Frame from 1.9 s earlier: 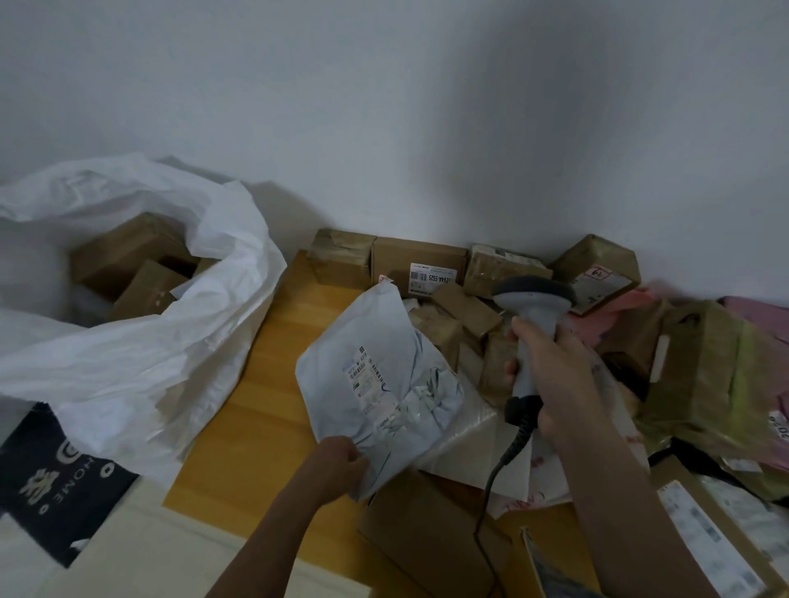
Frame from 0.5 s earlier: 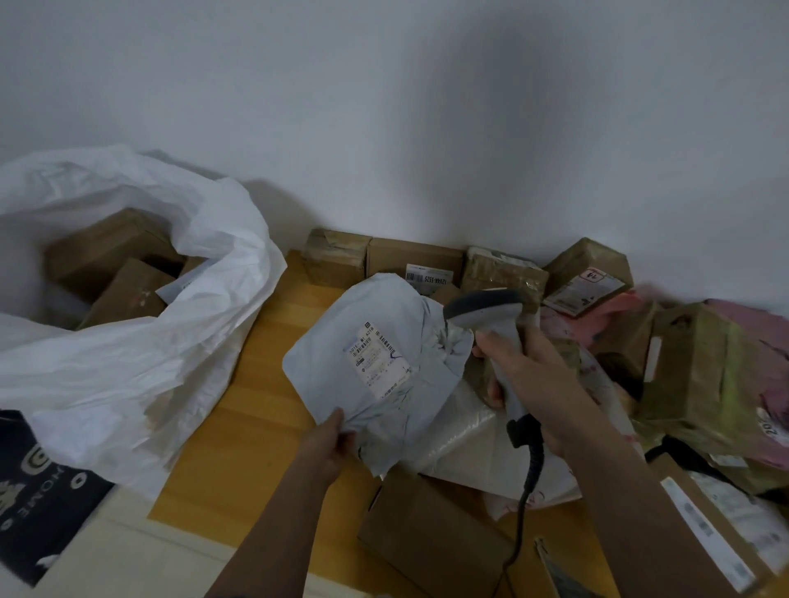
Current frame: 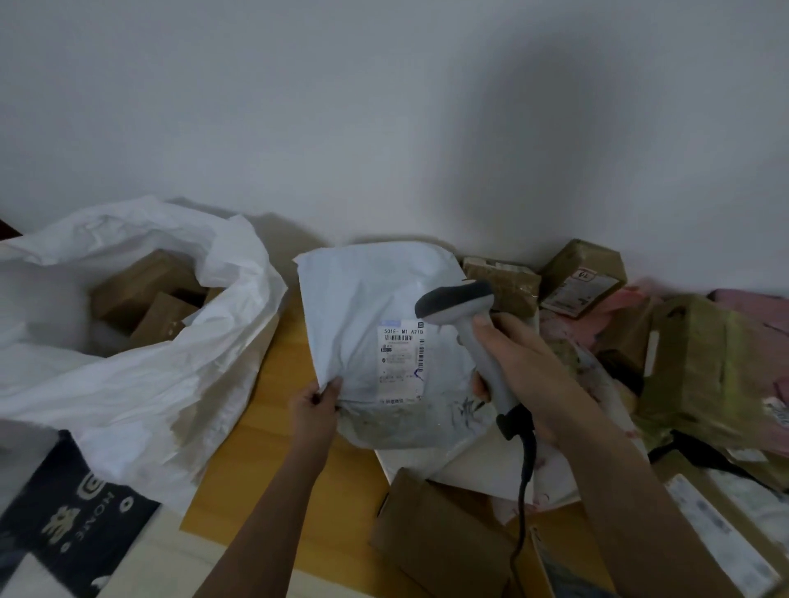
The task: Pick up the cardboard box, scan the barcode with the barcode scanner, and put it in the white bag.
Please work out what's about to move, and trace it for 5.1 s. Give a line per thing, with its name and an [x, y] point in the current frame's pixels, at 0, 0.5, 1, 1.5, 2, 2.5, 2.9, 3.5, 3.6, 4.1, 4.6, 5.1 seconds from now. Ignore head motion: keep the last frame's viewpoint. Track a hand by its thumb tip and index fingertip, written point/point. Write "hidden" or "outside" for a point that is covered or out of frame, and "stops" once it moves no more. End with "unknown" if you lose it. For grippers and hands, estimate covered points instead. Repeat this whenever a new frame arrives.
gray barcode scanner: [472, 330] [556, 322] [625, 319] [632, 322] [550, 291] [449, 301] [436, 301] [502, 350] [507, 357] [526, 355] [530, 334] [496, 335]
gray plastic mailer: [388, 345] [388, 313] [383, 314] [386, 314] [356, 264] [142, 259] [132, 272] [147, 273] stops
flat cardboard box with pink sticker: [441, 539] [441, 539] [441, 539] [441, 539] [441, 539] [441, 539] [441, 539] [441, 539] [443, 546] [444, 533] [409, 503] [366, 356]
left hand: [339, 378]/[344, 380] [349, 354]/[355, 356] [353, 356]/[360, 354] [357, 356]/[364, 357] [306, 309]/[312, 319] [89, 285]/[94, 285] [183, 300]/[138, 284] [420, 508]/[439, 458] [415, 534]/[451, 467] [388, 573]/[434, 479] [362, 545]/[401, 446] [358, 389]/[379, 374]
right hand: [470, 311]/[458, 326] [557, 297]/[538, 311] [638, 291]/[601, 311] [649, 295]/[610, 312] [553, 273]/[527, 295] [446, 276]/[440, 309] [440, 283]/[426, 303] [506, 338]/[493, 341] [511, 342]/[498, 352] [533, 339]/[522, 344] [537, 318]/[524, 326] [482, 325]/[483, 332]

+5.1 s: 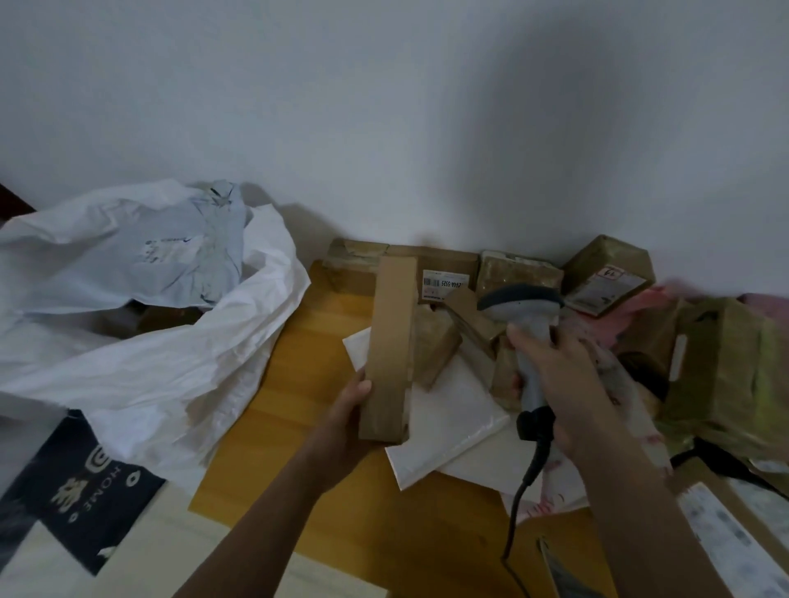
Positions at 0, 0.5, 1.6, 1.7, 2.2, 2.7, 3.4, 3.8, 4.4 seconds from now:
gray barcode scanner: [526, 333] [504, 343] [554, 334] [562, 334] [569, 310] [542, 300] [554, 306] [537, 308] [488, 293]
flat cardboard box with pink sticker: [390, 349] [429, 345] [462, 365] [466, 361] [402, 333] [372, 326] [369, 331] [369, 328] [219, 237]
left hand: [380, 382]/[398, 366] [405, 358]/[428, 360] [424, 375]/[384, 310] [437, 404]/[422, 351] [403, 379]/[388, 367] [382, 372]/[373, 362] [381, 371]/[372, 363] [377, 372]/[367, 362] [194, 280]/[199, 284]
right hand: [512, 322]/[511, 329] [452, 376]/[504, 327] [505, 348]/[537, 319] [516, 347]/[533, 329] [571, 287]/[554, 297] [561, 285]/[519, 302] [579, 290]/[527, 305] [557, 292]/[507, 310] [450, 276]/[474, 304]

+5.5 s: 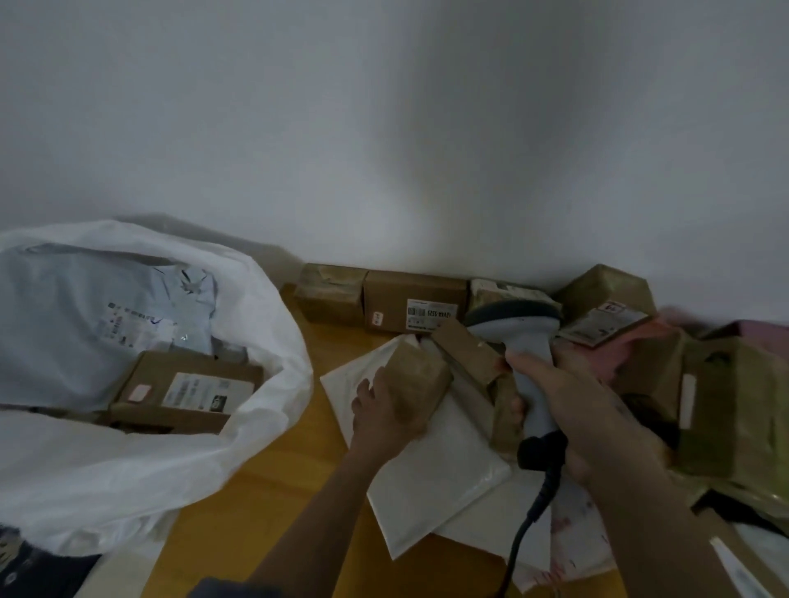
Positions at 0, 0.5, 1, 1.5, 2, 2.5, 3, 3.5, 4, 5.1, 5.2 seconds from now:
gray barcode scanner: [526, 355] [536, 342] [527, 371] [538, 389] [555, 411] [554, 455] [559, 460] [529, 459] [508, 446] [693, 380] [705, 384]
small cardboard box with yellowish label: [414, 377] [413, 372] [434, 387] [462, 427] [388, 418] [353, 423] [352, 414] [357, 409] [208, 363] [202, 344] [202, 344]
taped cardboard box with 010 label: [508, 419] [508, 419] [508, 419] [508, 419] [508, 419] [508, 419] [508, 419] hidden hidden [553, 427] [546, 426]
left hand: [428, 417]/[377, 368] [427, 404]/[372, 374] [396, 401]/[431, 396] [433, 429]/[447, 420] [388, 443]/[378, 428] [363, 457]/[359, 445] [362, 461]/[356, 447] [362, 464]/[361, 458] [187, 403]/[212, 390] [543, 474]/[544, 381] [535, 467]/[537, 377]
right hand: [503, 348]/[504, 361] [518, 337]/[513, 345] [488, 374]/[511, 356] [487, 422]/[533, 370] [560, 389]/[533, 410] [568, 431]/[519, 426] [572, 431]/[524, 432] [537, 435]/[498, 440] [494, 435]/[478, 425] [678, 362]/[671, 356] [689, 366]/[683, 358]

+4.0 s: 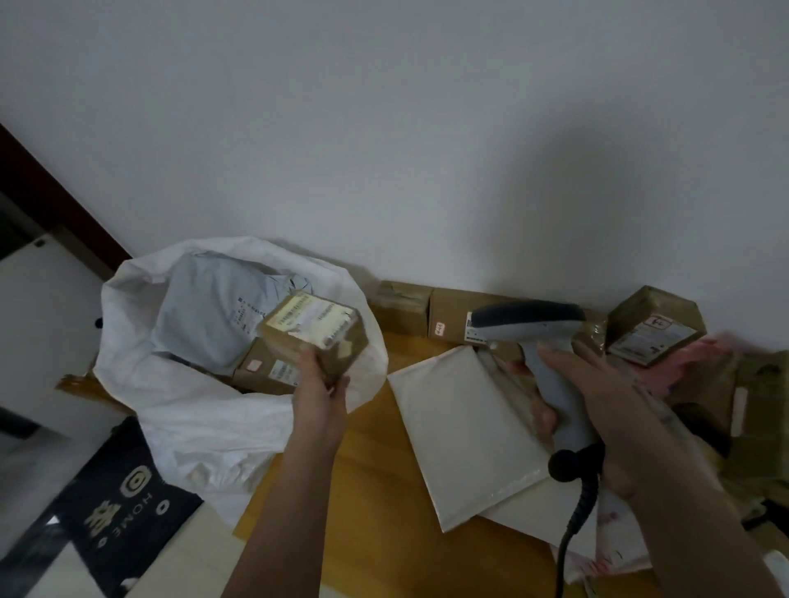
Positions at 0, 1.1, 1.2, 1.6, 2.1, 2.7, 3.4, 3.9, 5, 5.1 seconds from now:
gray barcode scanner: [544, 356] [717, 358] [728, 362] [768, 374] [687, 362] [674, 372] [595, 372] [640, 372] [625, 384] [622, 376]
taped cardboard box with 010 label: hidden [608, 429] [603, 430] [589, 410] [572, 338] [565, 361] [533, 395] [503, 375] [529, 347] [509, 347]
left hand: [315, 340]/[325, 343] [588, 460]/[591, 380] [581, 456]/[585, 378] [598, 414]/[570, 380] [539, 361]/[560, 353] [541, 355]/[542, 353] [554, 392]/[496, 360] [481, 344]/[479, 341] [528, 393]/[518, 384] [507, 389]/[489, 376]
right hand: [534, 345]/[523, 346] [700, 340]/[699, 341] [711, 345]/[709, 343] [746, 355]/[744, 355] [648, 351]/[673, 346] [620, 374]/[671, 357] [564, 389]/[594, 361] [594, 377]/[627, 361] [594, 353]/[617, 374] [607, 357]/[614, 370]

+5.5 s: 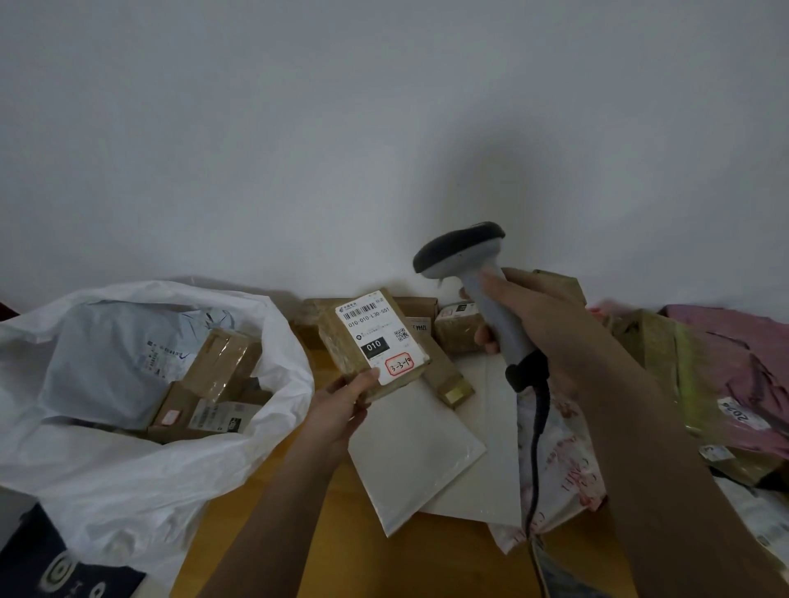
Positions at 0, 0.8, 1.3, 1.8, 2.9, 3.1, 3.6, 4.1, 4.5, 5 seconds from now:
gray barcode scanner: [478, 281] [469, 284] [428, 310] [391, 336] [508, 309] [516, 311] [484, 316] [467, 318] [475, 334] [459, 342]
taped cardboard box with 010 label: [374, 344] [360, 351] [312, 346] [152, 383] [161, 361] stops
narrow cardboard box with wraparound label: [444, 372] [444, 372] [444, 372] [444, 372] [436, 329] [437, 334] [411, 286] [382, 324] [373, 334] [346, 353]
left hand: [377, 373]/[365, 372] [367, 380]/[348, 379] [305, 367]/[309, 374] [176, 365]/[194, 372] [463, 361]/[417, 372] [451, 369]/[422, 386] [420, 355]/[427, 350] [409, 348]/[406, 345] [423, 371]/[413, 327] [409, 396]/[397, 347]
right hand: [476, 269]/[463, 288] [469, 265]/[453, 297] [425, 290]/[411, 316] [384, 317]/[381, 342] [504, 297]/[494, 310] [512, 300]/[502, 313] [458, 309]/[470, 316] [431, 346]/[459, 314] [452, 309]/[465, 327] [418, 350]/[439, 340]

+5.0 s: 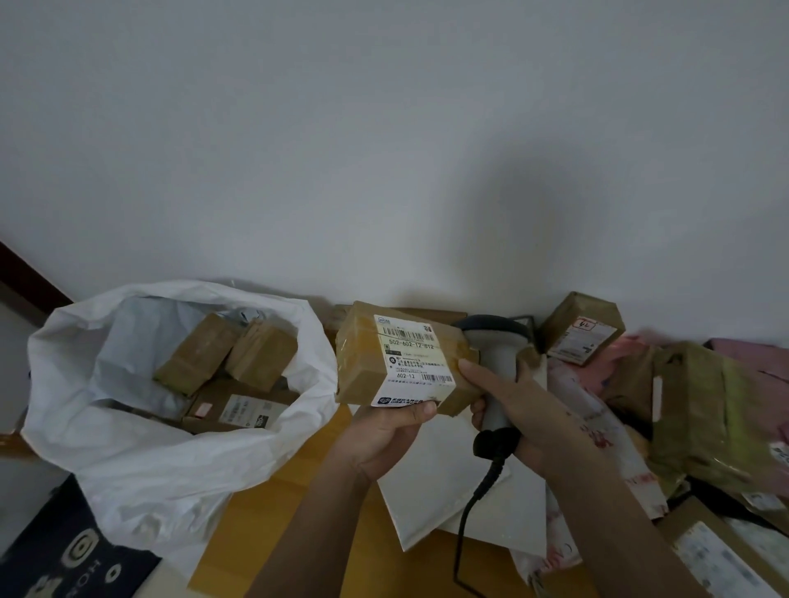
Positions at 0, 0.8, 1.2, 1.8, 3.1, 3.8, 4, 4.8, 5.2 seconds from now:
gray barcode scanner: [498, 359] [482, 319] [474, 311] [464, 314] [413, 332] [495, 314] [507, 314] [549, 319] [543, 334]
narrow cardboard box with wraparound label: [407, 360] [374, 351] [362, 348] [359, 352] [256, 402] stops
white padded envelope: [432, 466] [432, 466] [432, 466] [432, 466] [432, 466] [432, 466] [422, 445] [409, 378] [382, 342]
left hand: [448, 408]/[435, 359] [361, 373]/[348, 373] [349, 368]/[343, 368] [346, 376]/[344, 373] [236, 410]/[228, 421] [441, 493]/[430, 436] [448, 512]/[437, 447] [383, 399]/[393, 367] [341, 363]/[329, 329]
right hand: [457, 363]/[476, 355] [483, 303]/[466, 322] [482, 281]/[452, 309] [475, 287]/[446, 319] [390, 328]/[392, 331] [476, 316]/[481, 315] [489, 316]/[495, 315] [526, 322]/[533, 319] [515, 335]/[532, 329]

